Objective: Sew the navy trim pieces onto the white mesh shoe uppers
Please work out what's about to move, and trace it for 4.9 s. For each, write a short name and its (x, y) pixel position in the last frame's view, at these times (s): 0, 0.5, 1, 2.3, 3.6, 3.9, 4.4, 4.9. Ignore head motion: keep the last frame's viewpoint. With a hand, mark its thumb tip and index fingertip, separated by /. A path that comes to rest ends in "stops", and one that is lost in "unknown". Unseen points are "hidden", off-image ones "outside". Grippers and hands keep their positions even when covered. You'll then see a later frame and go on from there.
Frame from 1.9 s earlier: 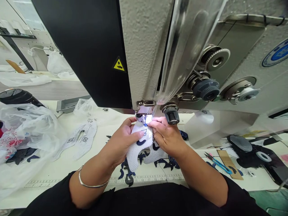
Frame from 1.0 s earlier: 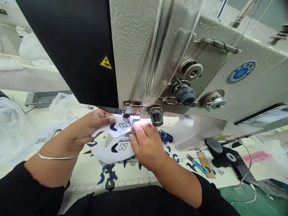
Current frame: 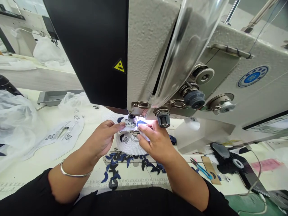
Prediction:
white mesh shoe upper: (130, 136) (128, 136) (129, 136) (130, 140) (133, 144) stops
navy trim piece: hidden hidden hidden hidden (143, 141) (139, 140) (138, 137) (137, 138)
left hand: (126, 123)/(119, 126) (129, 118)/(125, 121) (127, 116)/(128, 121) (120, 136)/(122, 132) (132, 140)/(130, 139) (135, 140)/(134, 141) stops
right hand: (139, 135)/(138, 125) (138, 136)/(138, 126) (138, 138)/(138, 128) (149, 133)/(144, 127) (151, 140)/(146, 139) (144, 139)/(140, 137) (142, 135)/(146, 139) (141, 135)/(145, 140)

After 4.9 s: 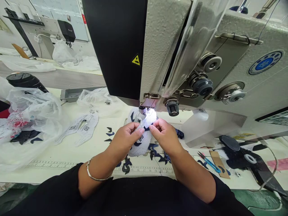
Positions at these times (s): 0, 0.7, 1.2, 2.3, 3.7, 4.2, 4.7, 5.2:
white mesh shoe upper: (142, 133) (141, 132) (140, 128) (139, 128) (148, 119) (149, 119) (148, 120) (150, 121)
navy trim piece: (147, 128) (145, 122) (146, 118) (146, 118) (147, 115) stops
left hand: (145, 129)/(144, 130) (145, 122)/(140, 121) (148, 118)/(145, 117) (143, 118)/(142, 116) (148, 129)/(151, 119) (147, 129)/(150, 120) (145, 128)/(148, 121) (142, 126)/(148, 121)
right hand: (150, 126)/(153, 130) (151, 129)/(145, 123) (151, 125)/(146, 118) (152, 125)/(148, 118) (156, 123)/(155, 117) (160, 123)/(155, 119) (157, 127)/(152, 126) (154, 131)/(149, 124)

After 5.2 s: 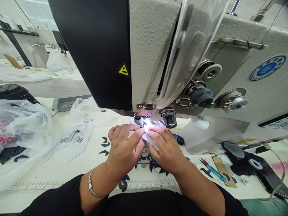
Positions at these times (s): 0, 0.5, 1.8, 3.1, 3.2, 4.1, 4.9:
left hand: (139, 137)/(145, 131) (139, 136)/(144, 130) (139, 137)/(143, 129) (139, 138)/(140, 128) stops

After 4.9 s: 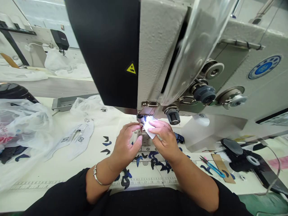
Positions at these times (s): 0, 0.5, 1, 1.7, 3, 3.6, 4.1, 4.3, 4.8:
white mesh shoe upper: (149, 126) (142, 123) (138, 122) (135, 122) hidden hidden hidden hidden hidden
white mesh shoe upper: (74, 138) (74, 138) (74, 134) (75, 128) (144, 139) (146, 136) (144, 137) (147, 137) (153, 136)
left hand: (140, 136)/(141, 126) (116, 126)/(119, 124) (91, 131)/(88, 130) (80, 132)/(75, 124) (140, 124)/(137, 120) (112, 140)/(111, 142) (129, 146)/(127, 146) (123, 141)/(121, 142) (125, 143)/(123, 142)
right hand: (153, 134)/(149, 132) (158, 124)/(157, 121) unknown

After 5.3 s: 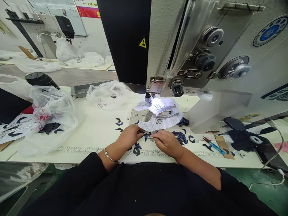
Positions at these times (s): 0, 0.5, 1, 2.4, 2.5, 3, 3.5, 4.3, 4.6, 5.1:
white mesh shoe upper: (159, 114) (159, 114) (151, 115) (150, 117) (150, 116) (150, 117) (150, 117) (151, 116) (152, 116) (153, 115)
navy trim piece: (141, 131) (140, 131) (149, 107) (149, 110) (149, 110) (150, 109) (150, 109) (150, 110) (151, 109) (153, 107)
left hand: (142, 134)/(142, 133) (139, 130)/(138, 131) (148, 105)/(144, 107) (149, 110)/(145, 111) (149, 110)/(145, 111) (150, 109)/(145, 110) (150, 108)/(145, 110) (149, 108)/(145, 110) (151, 107)/(148, 102) (154, 104)/(148, 102)
right hand: (156, 137)/(151, 137) (159, 137)/(153, 136) (159, 113)/(154, 108) (159, 116)/(152, 112) (159, 116)/(152, 112) (159, 116)/(153, 111) (159, 115)/(153, 111) (159, 115)/(152, 111) (160, 114)/(153, 110) (161, 110)/(153, 107)

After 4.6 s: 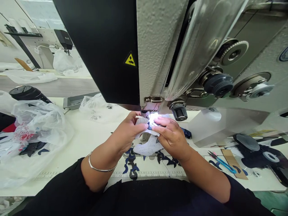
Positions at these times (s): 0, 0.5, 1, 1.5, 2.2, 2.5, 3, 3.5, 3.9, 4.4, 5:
navy trim piece: (149, 127) (151, 124) (151, 123) (151, 123) (151, 122) (151, 121) (150, 118) stops
left hand: (149, 125)/(145, 118) (152, 121)/(146, 118) (151, 122)/(147, 118) (151, 123)/(147, 117) (149, 122)/(145, 120) (148, 121)/(144, 119) (143, 119)/(138, 115) (145, 129)/(150, 128) (147, 127)/(151, 124) (146, 131)/(153, 124) (143, 130)/(150, 123)
right hand: (159, 131)/(151, 129) (161, 127)/(151, 124) (160, 127)/(153, 125) (161, 126)/(154, 124) (160, 127)/(153, 123) (160, 126)/(152, 123) (161, 128)/(152, 123) (163, 129)/(157, 124) (163, 129)/(157, 124) (161, 129)/(152, 123) (159, 131)/(153, 124)

